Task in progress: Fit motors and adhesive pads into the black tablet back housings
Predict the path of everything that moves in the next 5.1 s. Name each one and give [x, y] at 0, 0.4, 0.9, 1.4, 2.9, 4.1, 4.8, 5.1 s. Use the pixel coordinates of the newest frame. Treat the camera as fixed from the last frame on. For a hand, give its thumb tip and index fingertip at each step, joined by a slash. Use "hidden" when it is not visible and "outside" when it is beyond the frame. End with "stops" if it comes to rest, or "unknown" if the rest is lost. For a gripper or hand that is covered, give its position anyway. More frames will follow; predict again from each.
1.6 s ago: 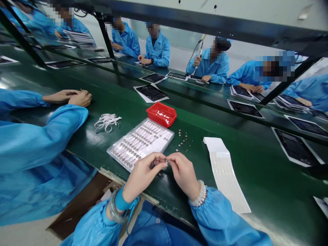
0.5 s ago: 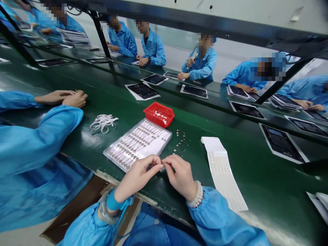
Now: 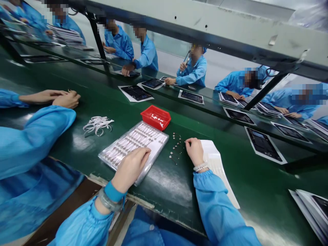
black tablet back housing on white liner: [264, 145] [264, 145] [264, 145] [264, 145] [264, 145] [238, 131] [250, 138] [262, 170]
coin motor with wires: hidden hidden hidden [159, 130] [160, 154] hidden hidden hidden
left hand: [148, 154]/[150, 154] [146, 154]/[150, 154] [159, 139]/[157, 140] [163, 134]/[161, 132] [154, 150]/[156, 152] unknown
right hand: [189, 142]/[185, 143] [186, 145]/[183, 146] [188, 143]/[185, 144] [189, 140]/[186, 140] [163, 153]/[162, 156] [249, 140]/[252, 140] [267, 147]/[266, 149] [287, 197]/[283, 194]

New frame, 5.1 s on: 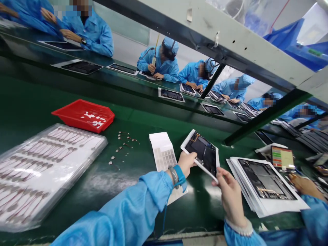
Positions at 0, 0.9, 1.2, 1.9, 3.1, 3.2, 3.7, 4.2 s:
black tablet back housing on white liner: [202, 153] [161, 214] [159, 207] [157, 209] [153, 216] stops
right hand: [220, 171]/[219, 168] [200, 201]/[200, 208] [188, 223]/[188, 228] [183, 226]/[185, 229] [162, 151]/[162, 151] [162, 150]/[162, 151] [163, 151]/[163, 152] [166, 151]/[164, 151]

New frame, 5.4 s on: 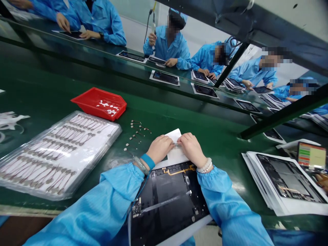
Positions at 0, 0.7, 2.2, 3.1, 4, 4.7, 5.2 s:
small adhesive pad: [176, 144] [174, 145] [156, 204] [156, 204] hidden [159, 201] [158, 202]
left hand: [174, 146]/[171, 146] [174, 147]/[171, 147] [146, 223]/[152, 217] [145, 226]/[152, 220] [154, 222]/[153, 216] [155, 223]/[155, 215] [155, 219]/[154, 212]
right hand: [179, 141]/[178, 143] [176, 146]/[177, 148] [161, 198]/[160, 205] [160, 197]/[159, 206] [172, 185]/[172, 179] stops

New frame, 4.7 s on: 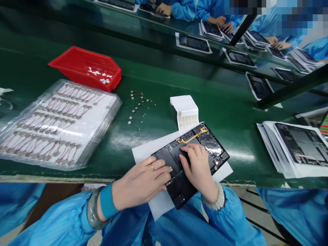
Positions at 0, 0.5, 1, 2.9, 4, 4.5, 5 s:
black tablet back housing on white liner: [190, 163] [190, 163] [190, 163] [162, 56] [145, 58] stops
black tablet back housing on white liner: [261, 89] [261, 89] [261, 89] [261, 89] [243, 69] [252, 116] [197, 157]
right hand: [182, 156]/[181, 150] [182, 155]/[181, 151] [182, 156]/[181, 150] [190, 51]/[192, 51] [272, 66]/[261, 69] [260, 157]/[267, 148] [205, 205]/[195, 201]

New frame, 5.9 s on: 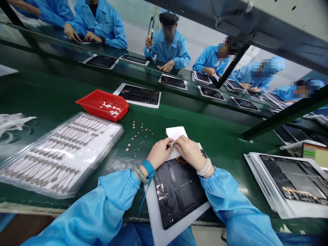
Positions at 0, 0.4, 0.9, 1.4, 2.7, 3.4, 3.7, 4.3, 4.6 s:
small adhesive pad: [173, 144] [180, 150] [165, 185] stops
left hand: [171, 147]/[174, 143] [169, 151]/[171, 138] [151, 199]/[159, 195] [151, 200]/[160, 197] [154, 204]/[161, 197] [161, 193]/[162, 194] [161, 194]/[163, 192] [162, 201]/[163, 191] [162, 196]/[162, 188]
right hand: [175, 144]/[175, 145] [181, 151]/[182, 156] [169, 181]/[168, 189] [169, 181]/[167, 188] [172, 180]/[171, 185] [182, 175]/[183, 174] stops

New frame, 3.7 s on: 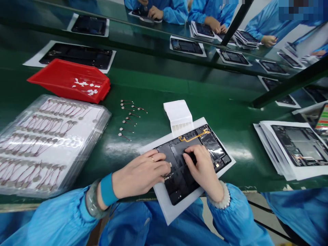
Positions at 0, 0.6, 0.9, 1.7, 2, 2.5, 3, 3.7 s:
coin motor with wires: [120, 134] [120, 134] [120, 134] [120, 134] [120, 134] [127, 134] [180, 188] [216, 168]
left hand: [164, 175]/[167, 174] [167, 181]/[167, 173] [166, 178]/[166, 170] [166, 183]/[165, 178] [153, 159]/[154, 157] [128, 138]/[127, 140] [175, 190]/[175, 199] [162, 179]/[166, 175]
right hand: [186, 154]/[185, 154] [186, 154]/[185, 154] [186, 155]/[185, 155] [186, 154]/[186, 155] [185, 155]/[185, 156] [185, 155]/[185, 156] [171, 191]/[171, 198] [217, 164]/[215, 169]

